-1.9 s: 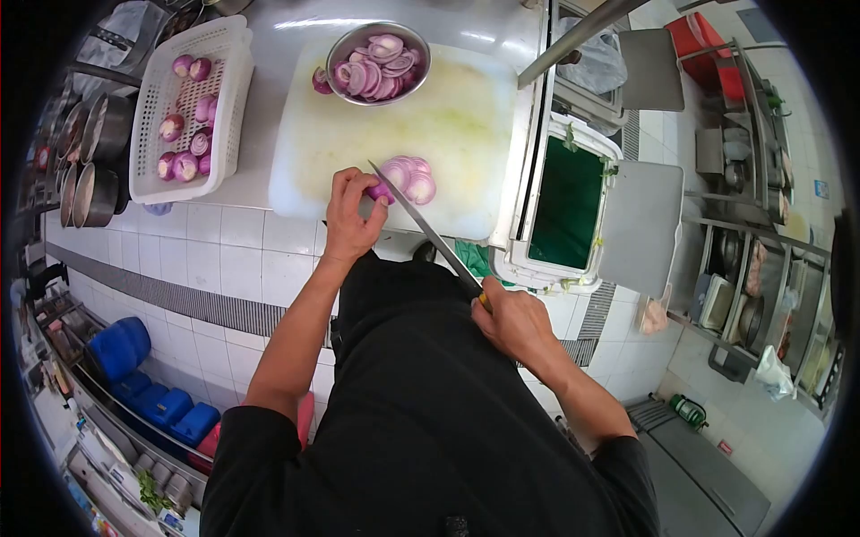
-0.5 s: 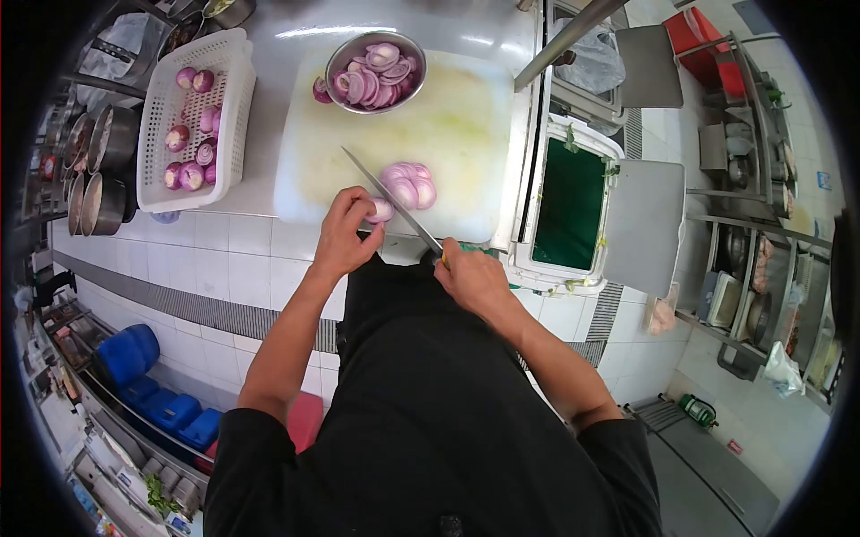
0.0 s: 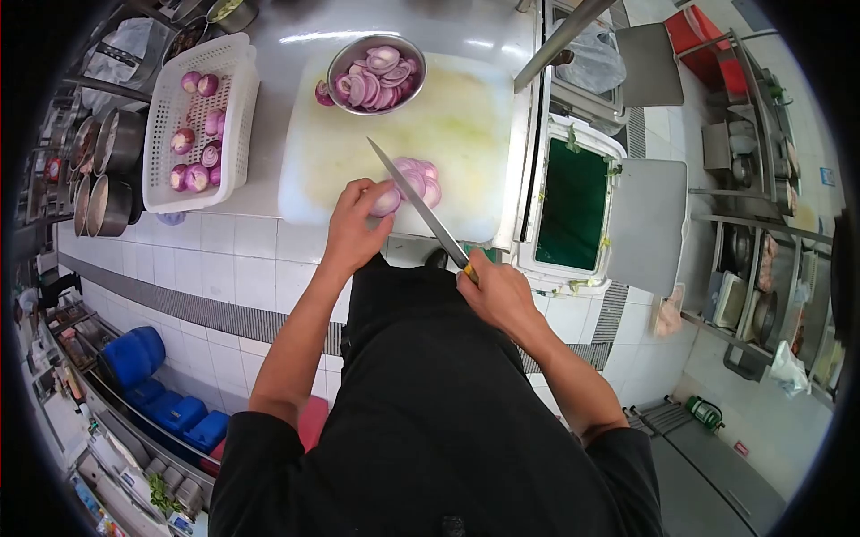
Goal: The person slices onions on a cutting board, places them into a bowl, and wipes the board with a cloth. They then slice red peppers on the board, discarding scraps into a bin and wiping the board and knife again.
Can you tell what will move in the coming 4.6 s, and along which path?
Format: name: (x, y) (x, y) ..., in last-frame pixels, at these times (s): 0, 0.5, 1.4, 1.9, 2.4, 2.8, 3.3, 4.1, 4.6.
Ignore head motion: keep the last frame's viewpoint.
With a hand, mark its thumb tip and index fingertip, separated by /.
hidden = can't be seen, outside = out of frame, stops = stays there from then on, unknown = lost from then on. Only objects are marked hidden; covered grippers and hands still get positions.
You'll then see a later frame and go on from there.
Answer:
yellow-handled kitchen knife: (433, 223) (443, 237) (410, 214) (421, 229) (438, 248) (436, 245) (426, 236) (408, 216) (391, 203)
red onion piece for slicing: (384, 199) (384, 198) (384, 193) (378, 192) (379, 190) (378, 190) stops
left hand: (391, 215)/(385, 189) (388, 211)/(381, 183) (388, 204)/(376, 182) (382, 203)/(367, 183) (382, 201)/(368, 181) (381, 199)/(369, 179) (381, 196)/(369, 178) (376, 190)/(365, 177) (380, 197)/(367, 181)
right hand: (463, 275)/(475, 271) (474, 296)/(488, 291) (444, 260)/(456, 252) (455, 279)/(467, 273) (472, 303)/(486, 298) (473, 301)/(486, 297) (457, 287)/(472, 282) (441, 264)/(451, 256) (420, 244)/(430, 236)

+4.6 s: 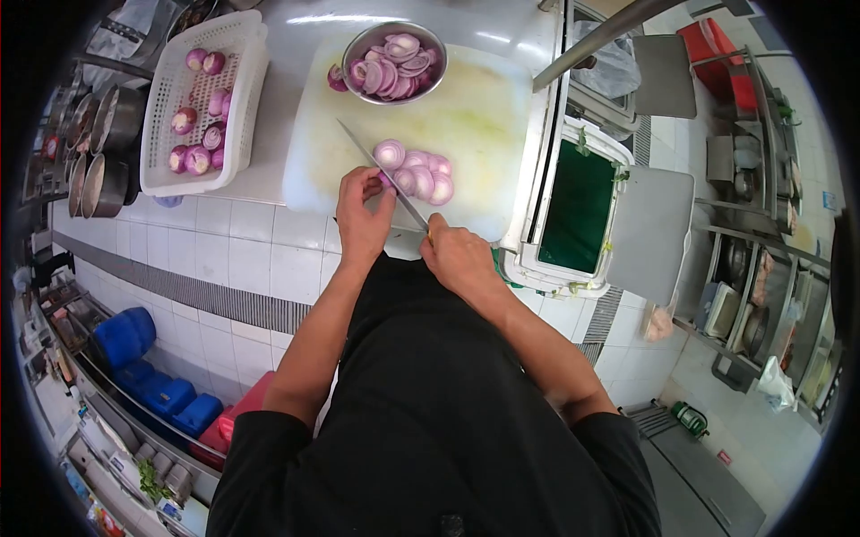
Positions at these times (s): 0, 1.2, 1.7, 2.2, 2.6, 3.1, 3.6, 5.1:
yellow-handled kitchen knife: (402, 197) (465, 153) (505, 185) (512, 208) (503, 183) (488, 160) (486, 154) (471, 154)
pile of red onion slices: (422, 175) (434, 72) (406, 52) (406, 52) (406, 52) hidden hidden hidden
small red onion chunk: (336, 78) (336, 78) (336, 78) (336, 78) (333, 86) (318, 96) stops
left hand: (391, 190)/(378, 173) (440, 105)/(448, 36) (373, 100)/(378, 70) (393, 52)/(397, 35) (334, 103)/(335, 75) (385, 117)/(369, 103) (135, 80)/(116, 54) unknown
right hand: (430, 241)/(440, 234) (471, 208)/(478, 214) (504, 230)/(508, 236) (509, 251)/(511, 255) (505, 233)/(515, 219) (489, 227)/(505, 196) (490, 227)/(506, 197) (451, 224)/(476, 201)

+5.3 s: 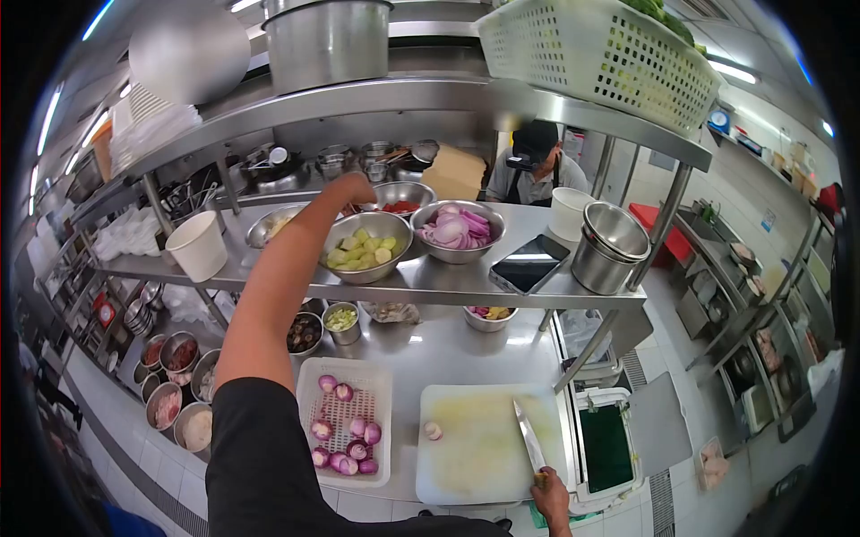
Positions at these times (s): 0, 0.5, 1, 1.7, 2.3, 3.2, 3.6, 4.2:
steel bowl for chopped red pepper: (400, 200) (368, 152) (408, 427) (632, 416) (626, 447) (630, 455) (487, 473) (236, 515)
chopped red pepper pieces: (400, 207) (367, 163) (411, 430) (634, 418) (618, 450) hidden hidden hidden
left hand: (372, 202)/(361, 204) (331, 151)/(337, 143) (371, 408)/(372, 388) (488, 479)/(490, 469) (508, 487)/(504, 477) (525, 493)/(525, 482) (472, 461)/(461, 453) (228, 533)/(238, 528)
right hand: (534, 489)/(546, 470) (531, 486)/(542, 468) (497, 451)/(486, 443) (640, 434)/(650, 415) (638, 460)/(647, 444) (635, 469)/(633, 469) (513, 478)/(508, 482) (288, 464)/(285, 451)

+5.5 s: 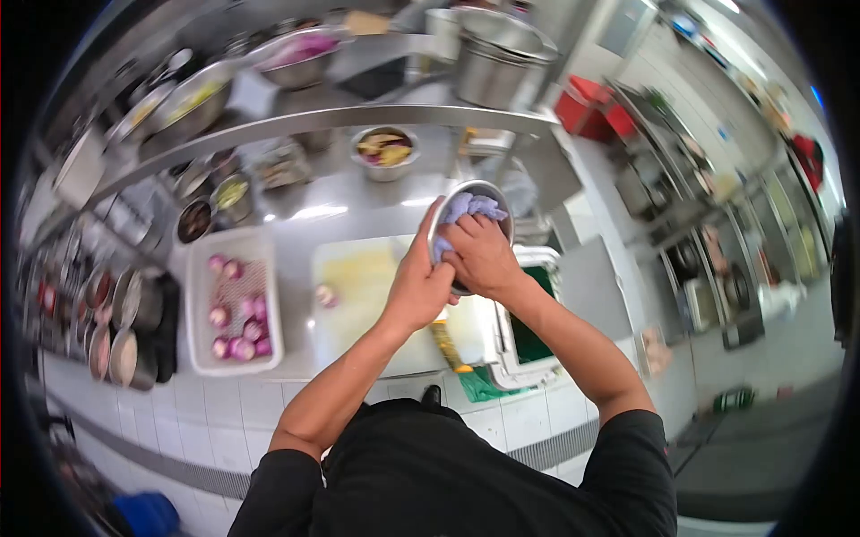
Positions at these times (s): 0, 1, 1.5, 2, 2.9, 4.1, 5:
yellow-handled kitchen knife: (441, 333) (441, 333) (441, 333) (441, 333) (441, 333) (441, 313) (531, 338)
steel bowl for chopped red pepper: (470, 231) (438, 253) stops
lavender cleaning cloth: (465, 219) (481, 333) (387, 333) (385, 334) (368, 336) (362, 368) (313, 372)
white basket of peeled onions: (234, 302) (234, 302) (234, 302) (240, 304) (173, 358) (236, 311) (236, 311)
white basket of red peppers: hidden hidden hidden hidden (247, 285) (221, 299) (221, 299)
left hand: (444, 266)/(436, 206) (387, 303)/(378, 284) (322, 299)/(316, 281) (201, 325)/(193, 319) (150, 383)/(152, 382) (358, 381)/(362, 367) (327, 374)/(324, 360)
right hand: (444, 253)/(441, 232) (477, 317)/(478, 327) (376, 341)/(382, 331) (378, 339)/(383, 330) (282, 317)/(283, 308) (465, 358)/(473, 339) (545, 370)/(548, 360)

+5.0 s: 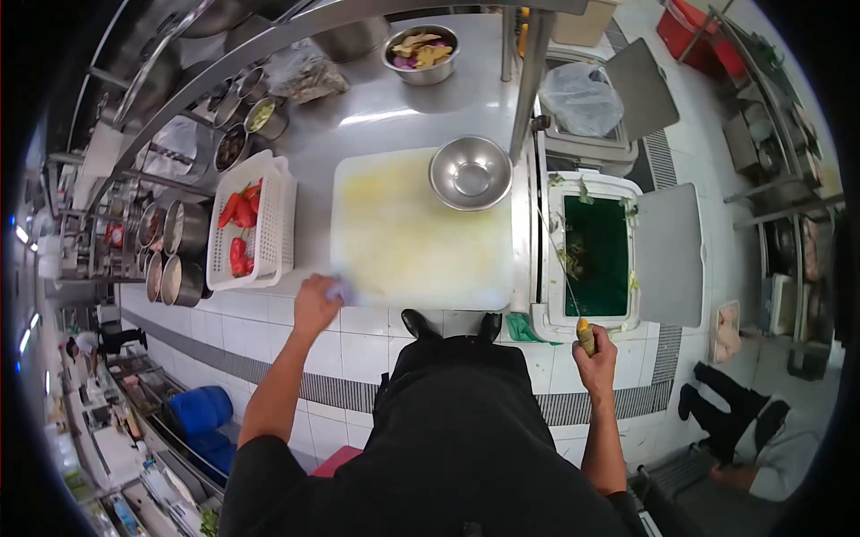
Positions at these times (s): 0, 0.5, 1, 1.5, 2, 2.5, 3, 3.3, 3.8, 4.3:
yellow-handled kitchen knife: (572, 298) (420, 259) (403, 261) (417, 268) (422, 281) (442, 288) (484, 263) (474, 298) (469, 321) (447, 279)
lavender cleaning cloth: (335, 290) (378, 298) (178, 300) (234, 287) stops
red pepper: (229, 218) (229, 218) (229, 218) (229, 218) (229, 218) (253, 217) (349, 236) (369, 251) (405, 258) (405, 257)
left hand: (336, 298)/(335, 283) (370, 297)/(372, 284) (160, 296)/(160, 291) (226, 249)/(228, 235) (217, 228)/(210, 216) (275, 205)/(272, 188) (370, 234)/(361, 217) (381, 255)/(370, 230) (413, 266)/(420, 247) (414, 266)/(419, 245)
right hand: (577, 344)/(584, 331) (457, 309)/(467, 282) (423, 307)/(430, 284) (428, 318)/(446, 301) (429, 328)/(448, 311) (446, 341)/(465, 323) (495, 303)/(509, 284) (484, 348)/(496, 329) (485, 370)/(499, 360) (462, 328)/(474, 321)

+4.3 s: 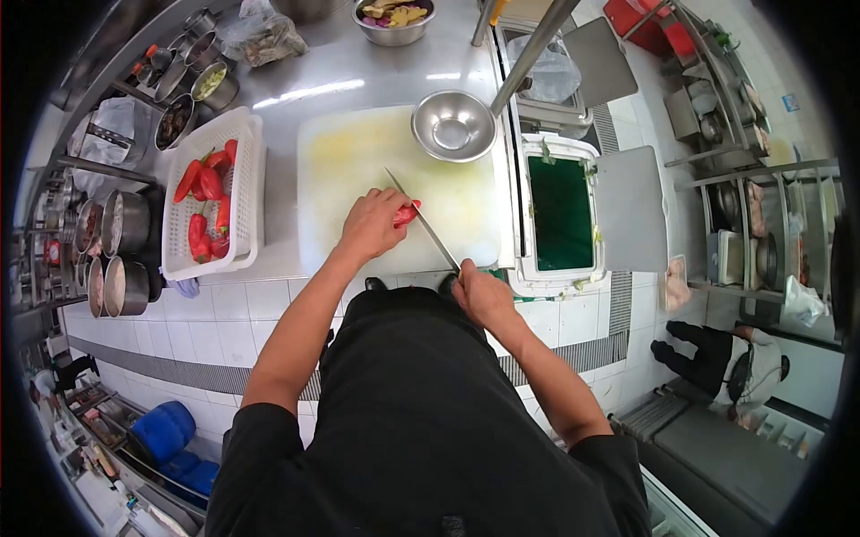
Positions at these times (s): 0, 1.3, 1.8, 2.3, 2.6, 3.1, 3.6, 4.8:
yellow-handled kitchen knife: (437, 238) (452, 264) (459, 270) (458, 271) (458, 267) (456, 254) (419, 223) (447, 273)
red pepper: (402, 213) (400, 221) (375, 211) (395, 217) (396, 216) (395, 216) (397, 215) (395, 223)
red pepper tip: (417, 204) (417, 204) (417, 204) (540, 208) hidden hidden hidden hidden
red pepper stem end: hidden (418, 216) (422, 208) (526, 173) (525, 206) hidden hidden hidden
left hand: (401, 226)/(406, 204) (407, 229)/(406, 207) (382, 215)/(375, 195) (397, 215)/(389, 197) (401, 216)/(393, 197) (398, 216)/(392, 198) (398, 216)/(394, 197) (384, 217)/(378, 220)
right hand: (459, 287)/(470, 278) (473, 308)/(486, 300) (482, 316)/(494, 309) (478, 314)/(492, 309) (481, 306)/(495, 302) (478, 284)/(491, 280) (434, 253)/(446, 253) (474, 318)/(488, 308)

